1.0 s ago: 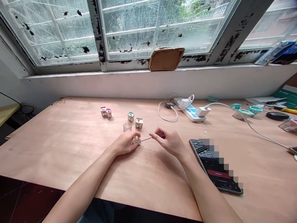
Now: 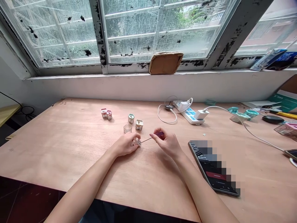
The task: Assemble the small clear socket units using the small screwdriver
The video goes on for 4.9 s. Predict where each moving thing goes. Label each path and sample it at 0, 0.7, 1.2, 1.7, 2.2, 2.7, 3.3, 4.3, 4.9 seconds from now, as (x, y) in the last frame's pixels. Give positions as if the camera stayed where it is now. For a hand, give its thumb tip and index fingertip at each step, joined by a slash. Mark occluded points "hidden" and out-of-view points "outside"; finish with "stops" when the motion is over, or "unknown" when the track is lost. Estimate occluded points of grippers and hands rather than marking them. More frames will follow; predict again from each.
right hand: (150, 133)/(155, 136) (150, 133)/(154, 136) (150, 134)/(156, 139) (150, 133)/(154, 138) (151, 134)/(154, 135) (154, 130)/(158, 134) stops

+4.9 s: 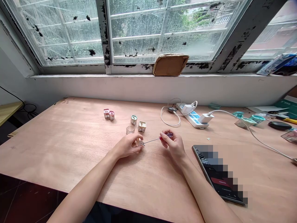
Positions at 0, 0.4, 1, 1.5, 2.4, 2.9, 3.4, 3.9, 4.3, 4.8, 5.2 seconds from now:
small screwdriver with purple and red handle: (161, 138) (160, 138) (164, 136) (167, 134) stops
small clear socket insert with cream cap: (140, 142) (140, 144) (140, 141) (135, 129) (135, 130) (135, 130) (135, 129) (137, 130) (137, 130) (138, 131) (139, 131)
left hand: (141, 147)/(143, 141) (140, 146)/(143, 146) (141, 142)/(142, 142) (134, 133)/(134, 130) (133, 133)/(139, 130) (134, 133)/(139, 131) (134, 134)/(141, 132) (134, 133)/(138, 134) (135, 134)/(139, 134) (136, 134)/(139, 131) (137, 136)/(139, 134)
right hand: (159, 132)/(163, 136) (159, 132)/(162, 136) (164, 131)/(166, 134) (170, 129)/(172, 132) stops

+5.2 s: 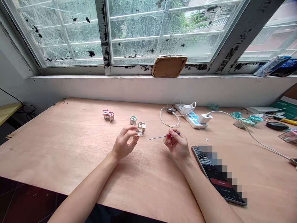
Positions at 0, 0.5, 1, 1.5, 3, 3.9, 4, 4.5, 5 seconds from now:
small clear socket insert with cream cap: (139, 133) (138, 133) (143, 140) (144, 142) (143, 142) (143, 141) (143, 141) (143, 139) (139, 135)
left hand: (137, 137)/(138, 135) (136, 138)/(136, 136) (142, 143)/(143, 143) (142, 145)/(145, 145) (142, 145)/(144, 144) (142, 144)/(144, 143) (142, 144)/(145, 143) (141, 142)/(143, 141) (140, 137)/(138, 135)
right hand: (169, 130)/(171, 133) (171, 128)/(171, 135) (168, 129)/(170, 134) (164, 131)/(167, 136) (161, 132)/(166, 138) (163, 129)/(166, 137) (164, 129)/(166, 136) (169, 127)/(171, 135) (171, 126)/(172, 135)

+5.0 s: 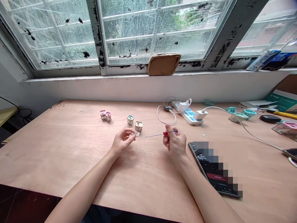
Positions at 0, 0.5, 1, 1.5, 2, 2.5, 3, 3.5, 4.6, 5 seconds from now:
small clear socket insert with cream cap: (136, 134) (136, 134) (122, 125) (123, 129) (128, 126) (130, 125) (128, 123) (126, 122) (126, 123) (126, 125)
left hand: (136, 136)/(135, 134) (136, 136)/(135, 136) (123, 127)/(122, 126) (125, 131)/(126, 130) (129, 128)/(130, 128) (129, 125)/(129, 125) (128, 124)/(129, 124) (126, 122)/(127, 122) (129, 125)/(129, 122) (129, 127)/(129, 124)

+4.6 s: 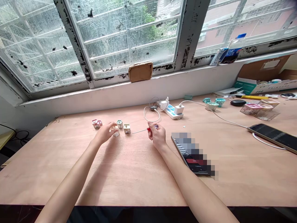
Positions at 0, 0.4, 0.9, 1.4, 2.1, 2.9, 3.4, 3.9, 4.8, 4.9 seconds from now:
small screwdriver with purple and red handle: (148, 129) (148, 129) (148, 129) (149, 129) (149, 129) (148, 131) (140, 133) (137, 135) stops
clear square housing: (127, 131) (127, 131) (127, 131) (127, 131) (127, 131) (122, 145) (121, 144) (120, 143) (119, 140) (119, 139)
cream square lid: (127, 126) (127, 126) (127, 126) (127, 126) (127, 126) (123, 143) (126, 142) (132, 146) (134, 142) (135, 142)
left hand: (117, 129)/(118, 126) (118, 131)/(118, 129) (121, 131)/(118, 128) (123, 128)/(116, 129) (127, 130)/(128, 122) (126, 149)/(125, 140) (124, 147)/(125, 139) (124, 147)/(124, 139) (121, 144)/(118, 137) (121, 144)/(119, 134)
right hand: (148, 121)/(151, 127) (149, 121)/(152, 127) (149, 120)/(152, 127) (150, 120)/(152, 127) (150, 120)/(153, 127) (148, 122)/(151, 129) (140, 132)/(141, 133) (135, 136)/(136, 136) (132, 144)/(133, 142) (133, 144)/(134, 142)

